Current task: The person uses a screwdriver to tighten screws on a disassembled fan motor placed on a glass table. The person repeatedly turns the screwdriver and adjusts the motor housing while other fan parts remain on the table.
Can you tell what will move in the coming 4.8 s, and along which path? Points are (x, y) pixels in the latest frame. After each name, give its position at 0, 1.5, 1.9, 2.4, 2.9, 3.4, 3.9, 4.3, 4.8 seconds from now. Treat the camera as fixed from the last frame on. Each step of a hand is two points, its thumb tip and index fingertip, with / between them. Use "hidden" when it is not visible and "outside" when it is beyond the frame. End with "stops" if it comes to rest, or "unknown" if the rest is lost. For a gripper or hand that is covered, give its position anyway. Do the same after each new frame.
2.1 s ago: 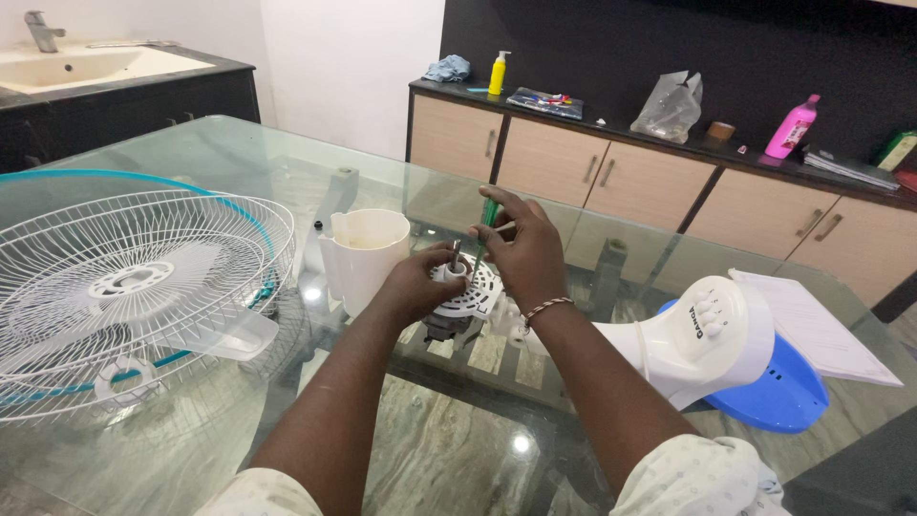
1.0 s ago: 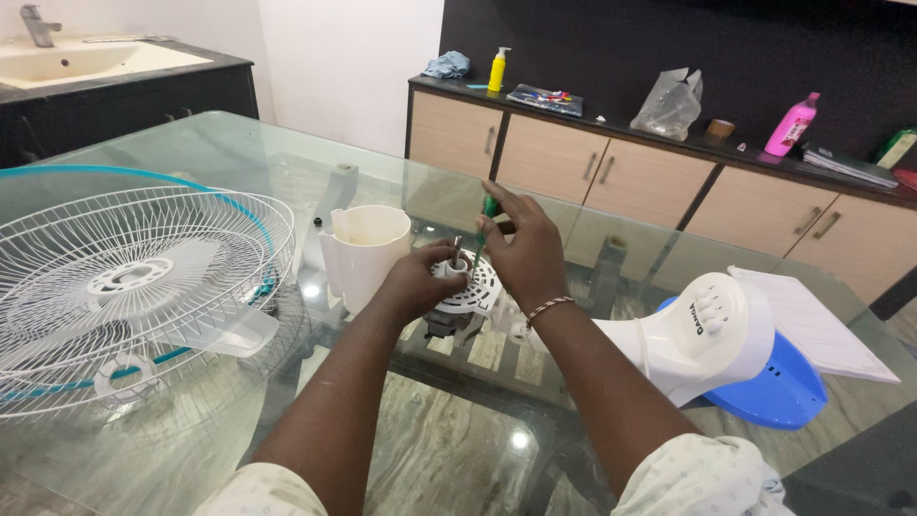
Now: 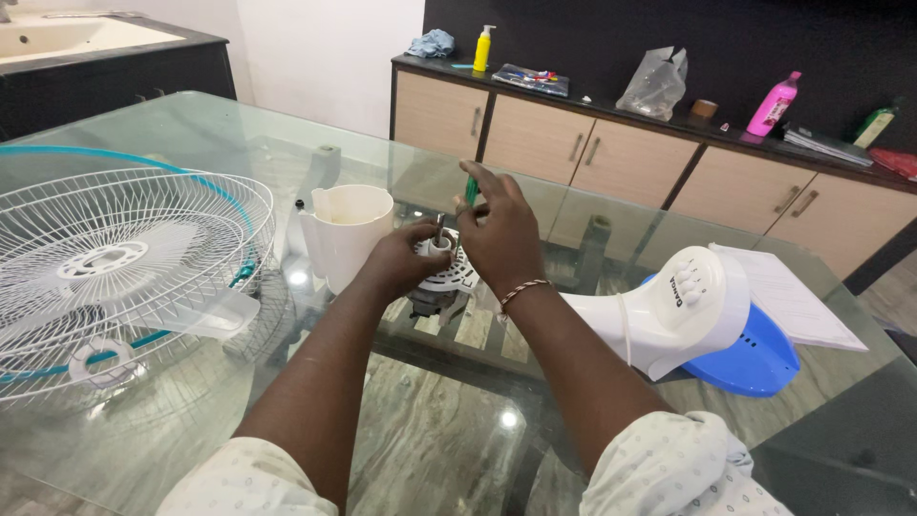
green-handled screwdriver: (470, 198) (469, 203) (464, 202) (472, 203) (466, 203) (529, 221) hidden hidden hidden
left hand: (451, 260)/(443, 238) (449, 264)/(445, 242) (448, 266)/(442, 245) (450, 263)/(442, 240) (449, 264)/(444, 243) (449, 262)/(443, 241) (412, 244)/(410, 247) (409, 233)/(409, 259) (404, 234)/(396, 256)
right hand: (458, 204)/(463, 160) (456, 204)/(455, 177) (438, 210)/(448, 179) (459, 200)/(466, 161) (443, 214)/(453, 172) (514, 199)/(534, 180) (499, 265)/(484, 243) (461, 293)/(482, 251) (454, 299)/(482, 247)

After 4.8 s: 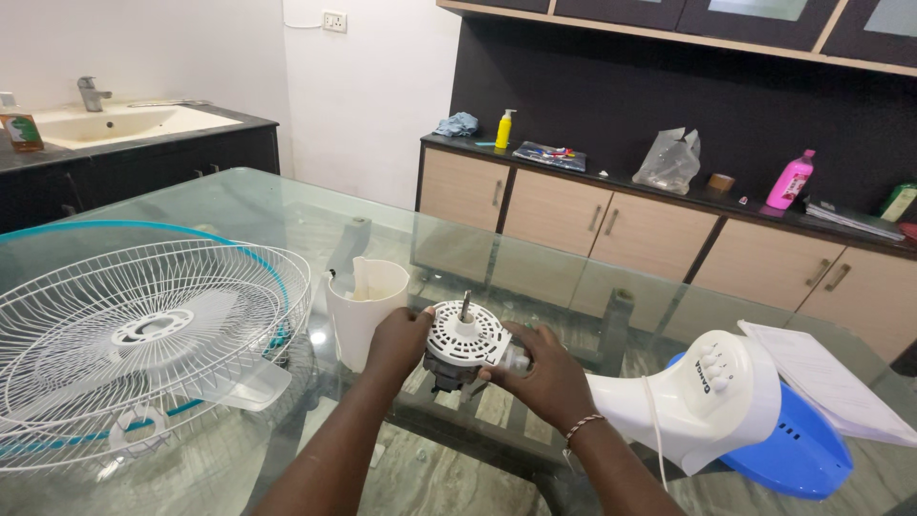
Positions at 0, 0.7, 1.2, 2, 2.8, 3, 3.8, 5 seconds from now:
green-handled screwdriver: hidden (537, 376) (539, 332) (514, 340) (515, 340) (514, 341) (531, 347) (512, 326)
fan motor with white stand: (466, 341) (473, 365) (474, 366) (468, 369) (469, 366) (468, 366) (486, 370) (476, 367)
left hand: (429, 309)/(420, 329) (431, 345)/(443, 345) (437, 345)/(453, 346) (384, 416)/(390, 412) (383, 407)/(391, 395) (395, 358)/(403, 346) (471, 319)/(476, 316) (463, 332)/(468, 322)
right hand: (477, 379)/(505, 325) (502, 400)/(502, 342) (466, 380)/(504, 322) (444, 395)/(490, 348) (449, 391)/(488, 345) (447, 390)/(489, 345) (464, 397)/(497, 329) (466, 362)/(480, 330)

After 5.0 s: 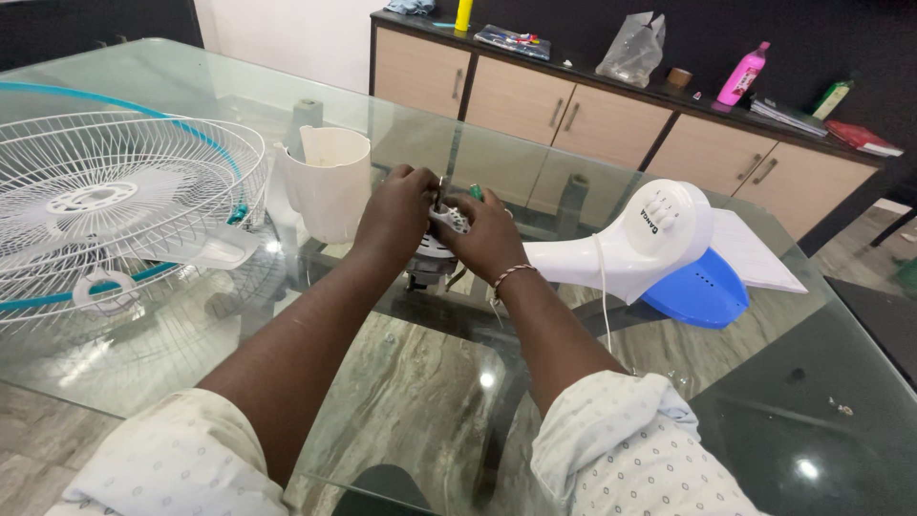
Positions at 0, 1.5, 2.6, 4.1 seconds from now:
fan motor with white stand: (441, 232) (435, 232) (426, 241) (432, 250)
left hand: (428, 197)/(433, 187) (421, 193)/(429, 186) (410, 203)/(424, 188) (418, 222)/(414, 209)
right hand: (432, 228)/(445, 200) (430, 224)/(451, 207) (419, 239)/(439, 213) (436, 245)/(435, 226)

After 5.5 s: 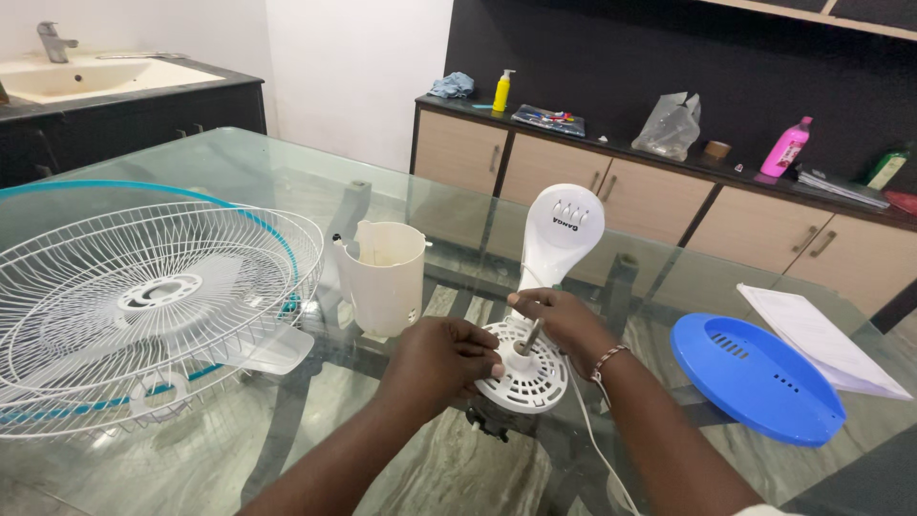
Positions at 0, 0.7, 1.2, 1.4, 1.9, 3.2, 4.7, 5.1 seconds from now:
green-handled screwdriver: hidden (534, 302) (535, 305) (543, 305) (572, 310) (558, 336) (561, 341) (565, 340)
fan motor with white stand: (520, 370) (516, 393) (520, 401) (516, 393) (512, 377) stops
left hand: (499, 371)/(493, 351) (502, 367)/(512, 358) (499, 368)/(506, 351) (475, 334)/(478, 330) (451, 360)/(468, 356) (447, 346)/(460, 335) (483, 334)/(480, 325) (473, 336)/(471, 331)
right hand: (513, 298)/(511, 304) (507, 341)/(507, 326) (498, 342)/(502, 337) (497, 328)/(506, 328) (565, 307)/(527, 314) (502, 428)/(527, 347) (497, 429)/(514, 343) (501, 419)/(522, 334)

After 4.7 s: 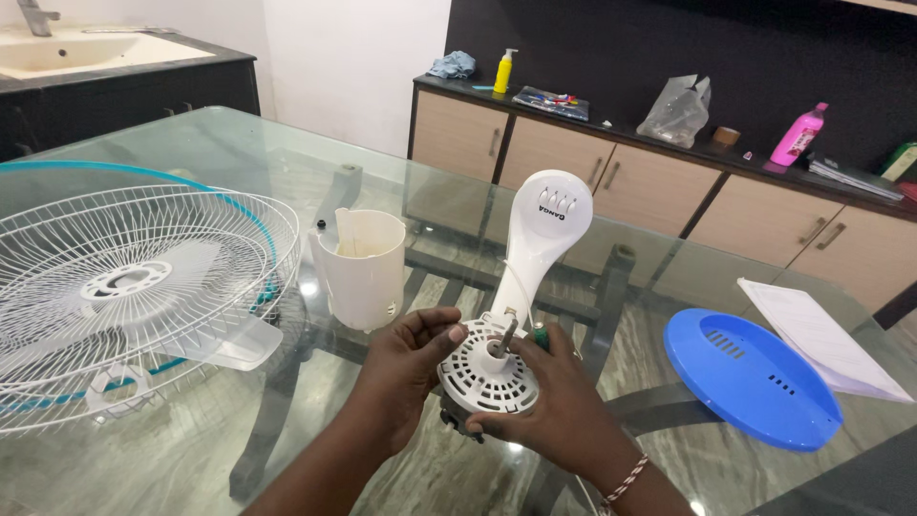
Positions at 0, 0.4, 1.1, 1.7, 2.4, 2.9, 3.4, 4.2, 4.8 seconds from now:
green-handled screwdriver: (540, 338) (546, 337) (546, 364) (572, 348) (570, 278) (519, 265) (515, 271) (506, 277) (503, 276)
right hand: (467, 430)/(493, 338) (474, 418)/(502, 329) (483, 426)/(497, 375) (523, 363)/(519, 338) (556, 270)/(560, 224) (514, 268)/(517, 214) (509, 275)/(512, 226) (503, 281)/(498, 232) (499, 281)/(493, 231)

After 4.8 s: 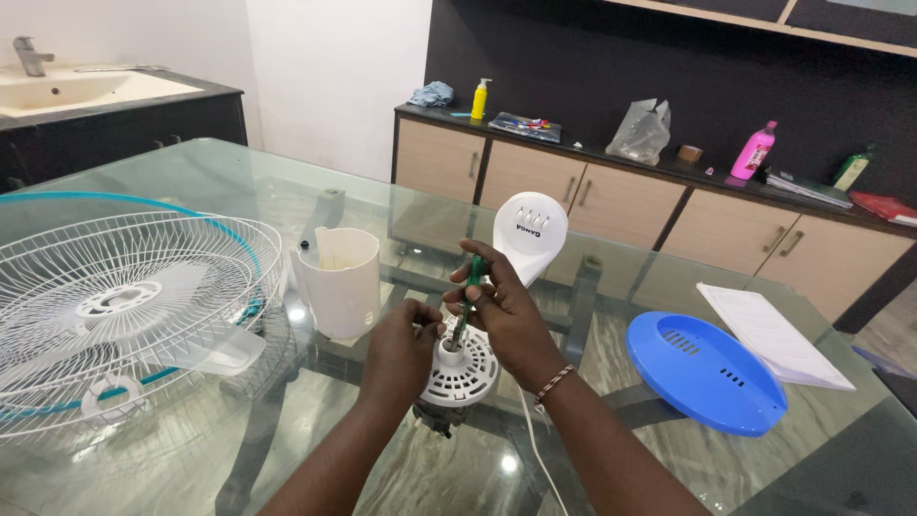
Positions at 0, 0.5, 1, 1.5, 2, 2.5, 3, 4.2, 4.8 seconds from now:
green-handled screwdriver: (471, 285) (479, 281) (476, 284) (475, 285) (463, 286) (466, 287) (467, 286) (504, 350) (504, 351)
left hand: (440, 325)/(431, 321) (439, 326)/(431, 322) (438, 325)/(430, 320) (436, 326)/(430, 322) (437, 326)/(430, 320) (435, 324)/(428, 320) (436, 323)/(428, 320) (419, 322)/(417, 321) (430, 330)/(426, 328)
right hand: (468, 290)/(461, 245) (477, 285)/(470, 242) (471, 289)/(467, 243) (459, 275)/(464, 253) (457, 278)/(447, 254) (466, 274)/(456, 243) (467, 278)/(454, 242) (489, 349)/(487, 330) (488, 351)/(490, 330)

